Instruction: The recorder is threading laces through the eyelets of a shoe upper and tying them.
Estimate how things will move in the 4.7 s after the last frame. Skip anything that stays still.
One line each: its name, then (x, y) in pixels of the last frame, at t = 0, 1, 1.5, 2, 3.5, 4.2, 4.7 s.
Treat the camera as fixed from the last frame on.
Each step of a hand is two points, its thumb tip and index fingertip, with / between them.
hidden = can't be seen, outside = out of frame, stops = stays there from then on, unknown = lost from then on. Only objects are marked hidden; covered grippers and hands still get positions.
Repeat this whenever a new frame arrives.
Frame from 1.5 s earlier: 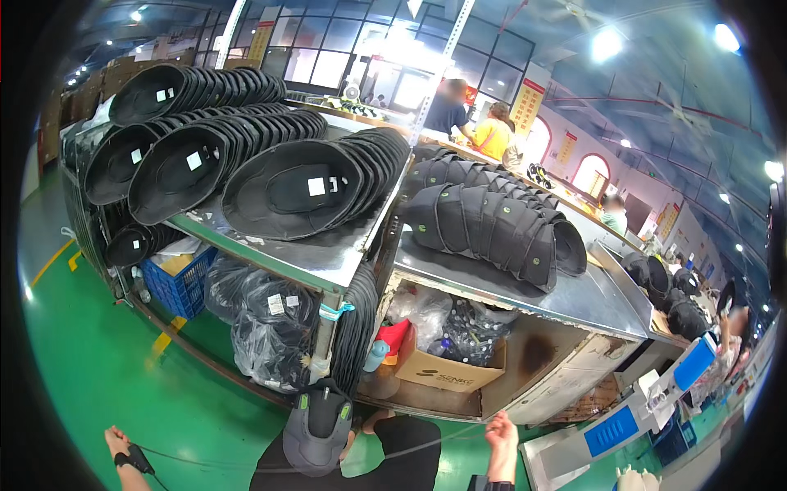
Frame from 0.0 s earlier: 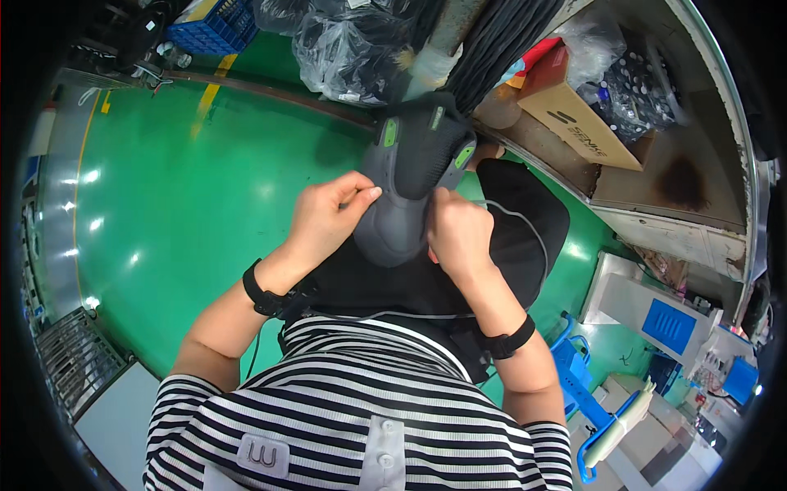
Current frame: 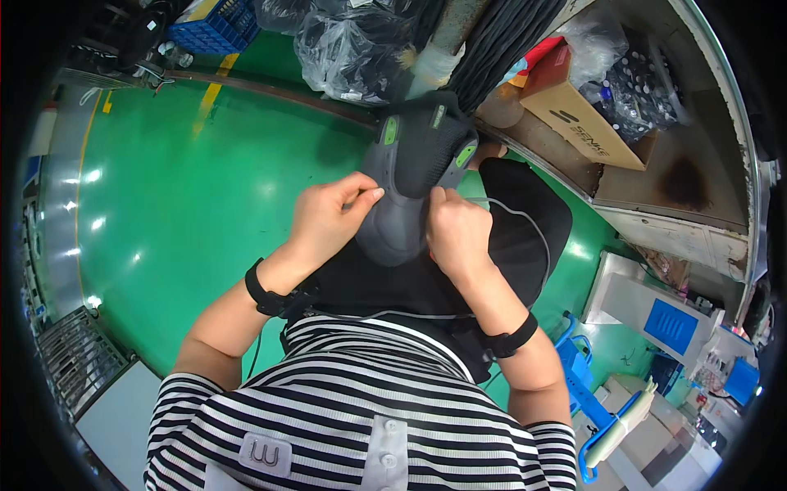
gray shoelace: (541, 264) (421, 315) (433, 310) (413, 315) (493, 309) (589, 205) (367, 186)
left hand: (375, 191)/(372, 196) (383, 195)/(388, 178) (397, 178)/(392, 173) (408, 169)/(406, 169) (411, 296)/(430, 254) (428, 203)/(438, 195) (116, 152)/(122, 143)
right hand: (437, 209)/(442, 210) (446, 209)/(446, 189) (445, 204)/(451, 187) (449, 185)/(448, 184) (467, 167)/(460, 170) unknown

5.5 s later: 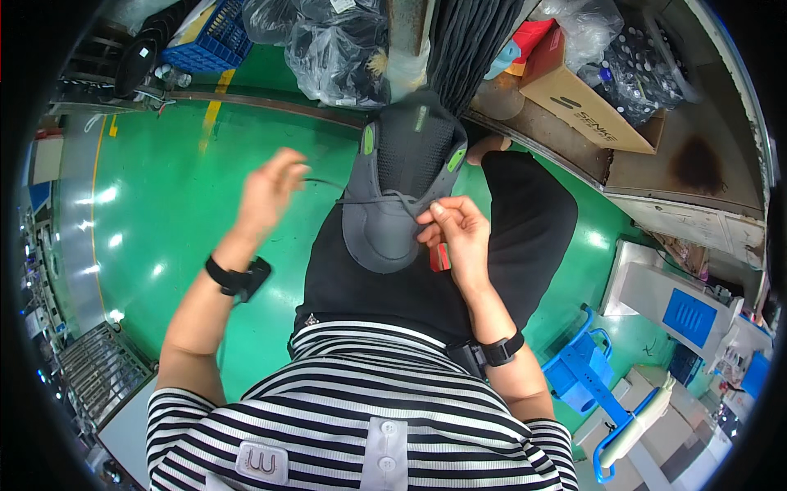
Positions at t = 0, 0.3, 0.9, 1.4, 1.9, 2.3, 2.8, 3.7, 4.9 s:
gray shoelace: (387, 199) (401, 195) (398, 195) (410, 194) (395, 189) (414, 194) (399, 190) (398, 191) (423, 206)
left hand: (298, 173)/(296, 168) (366, 183)/(364, 185) (360, 189)/(358, 192) (375, 177)/(380, 168) (403, 155)/(391, 160) (403, 197)/(404, 137) (140, 146)/(147, 142) (365, 167)/(358, 170) (408, 169)/(403, 158)
right hand: (433, 203)/(432, 204) (439, 197)/(437, 204) (443, 204)/(454, 191) (441, 192)/(447, 189) (415, 180)/(422, 179) (461, 183)/(439, 190) (642, 251)/(643, 238) (453, 186)/(456, 185) (357, 334)/(362, 324)

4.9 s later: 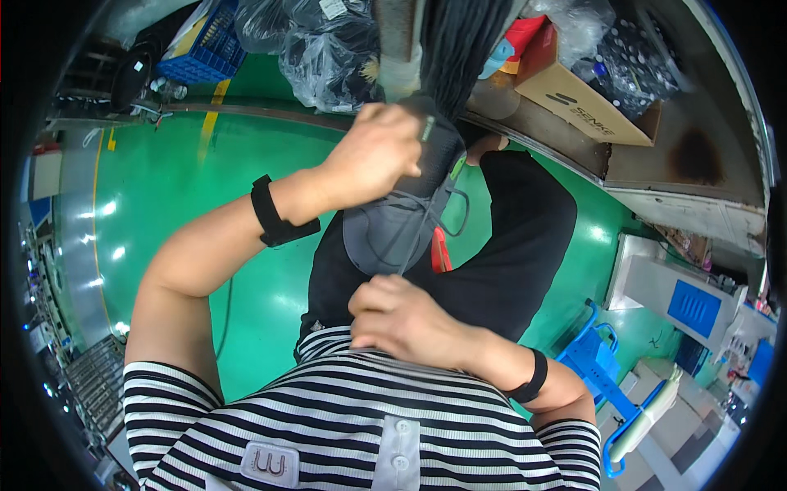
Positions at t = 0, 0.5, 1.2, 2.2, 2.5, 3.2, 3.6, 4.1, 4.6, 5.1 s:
gray shoelace: (422, 211) (427, 207) (426, 202) (410, 199) (400, 171) (416, 189) (423, 198) (405, 191) stops
left hand: (405, 175)/(400, 163) (404, 161)/(407, 157) (412, 167)/(415, 158) (397, 160)/(387, 151) (175, 116)/(165, 129) (386, 193)/(386, 188) (413, 185)/(410, 184) (371, 189)/(369, 183) (373, 180)/(367, 169) (381, 207)/(372, 179)
right hand: (361, 340)/(366, 331) (464, 215)/(458, 207) (455, 179)/(456, 175) (429, 166)/(427, 162) (644, 190)/(642, 195) (434, 190)/(441, 206) (438, 208)/(441, 216) (432, 213)/(448, 200) (634, 213)/(628, 205) (445, 201)/(444, 200)

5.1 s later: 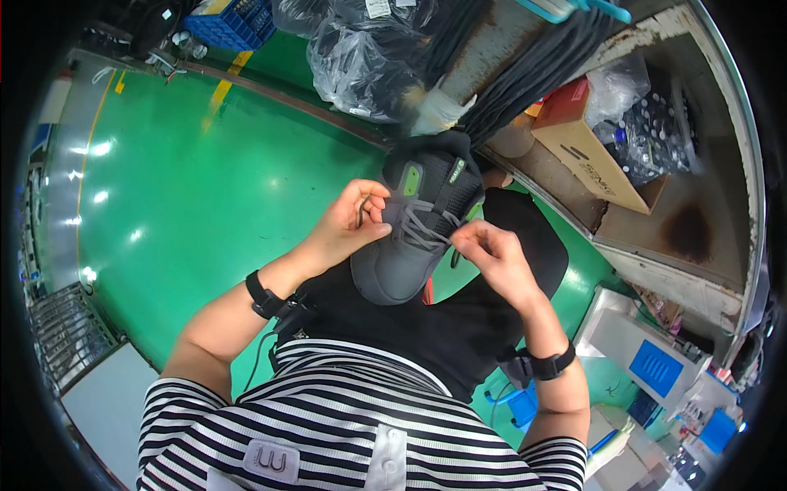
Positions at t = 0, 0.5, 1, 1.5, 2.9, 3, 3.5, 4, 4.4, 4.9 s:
left hand: (388, 232)/(386, 202) (277, 146)/(286, 150) (250, 129)/(254, 128) (378, 181)/(374, 179) (391, 192)/(417, 178) (389, 189)/(407, 174) (434, 180)/(429, 185) (425, 186)/(438, 171) (354, 142)/(351, 145) (387, 170)/(378, 172)
right hand: (452, 241)/(452, 238) (452, 233)/(464, 225) (439, 227)/(447, 233) (475, 215)/(472, 207) (468, 202)/(466, 185) (464, 217)/(467, 204) (443, 210)/(452, 211) (528, 218)/(522, 194) (489, 222)/(486, 225) (480, 219)/(484, 217)

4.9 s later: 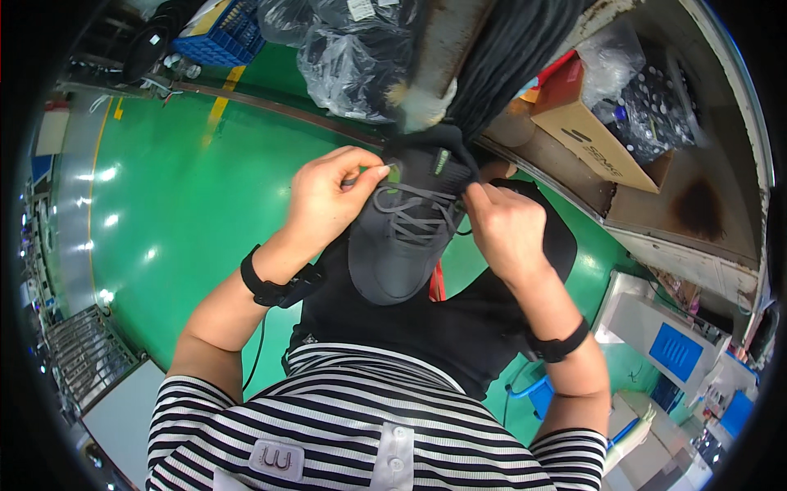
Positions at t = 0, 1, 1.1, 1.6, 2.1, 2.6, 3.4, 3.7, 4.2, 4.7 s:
gray shoe upper with green accents: (409, 215) (411, 215) (412, 214) (399, 223) (425, 219) hidden hidden hidden hidden hidden
gray shoelace: (418, 211) (426, 214) (427, 212) (400, 210) (448, 200) hidden hidden hidden hidden hidden
gray shoe upper with green accents: hidden hidden hidden hidden hidden hidden (765, 289) (444, 273) (409, 219) (411, 219)
left hand: (378, 172)/(370, 174) (389, 183)/(394, 165) (389, 184)/(393, 166) (388, 180)/(391, 165) (399, 164)/(411, 168) unknown
right hand: (479, 212)/(482, 210) (459, 196)/(469, 202) (456, 195)/(466, 201) (406, 179)/(407, 175) (496, 196)/(481, 181) (736, 208)/(748, 188) (739, 300)/(763, 290) (558, 187)/(535, 163) (498, 116)/(523, 98) (562, 105)/(567, 106)

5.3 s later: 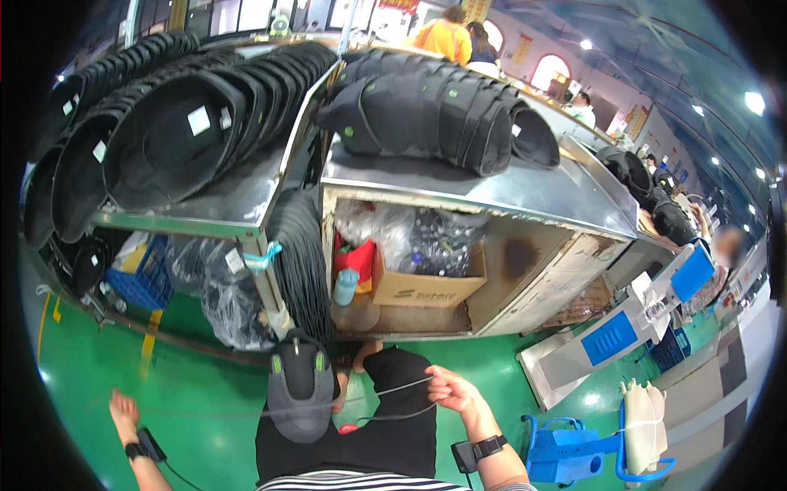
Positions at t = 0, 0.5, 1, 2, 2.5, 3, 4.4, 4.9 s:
gray shoelace: (314, 406) (379, 432) (369, 458) (364, 453) (350, 461) (318, 465) stops
left hand: (111, 391)/(113, 381) (160, 437)/(161, 434) (229, 397)/(228, 387) (286, 398)/(279, 401) (278, 403)/(283, 390) (279, 395)/(279, 386) (286, 389)/(281, 388) (292, 385)/(289, 386)
right hand: (434, 372)/(429, 372) (542, 327)/(541, 325) (376, 373)/(370, 372) (323, 402)/(326, 398) (323, 402)/(314, 388) (322, 400)/(321, 388) (322, 398)/(324, 391) (325, 399)/(326, 394)

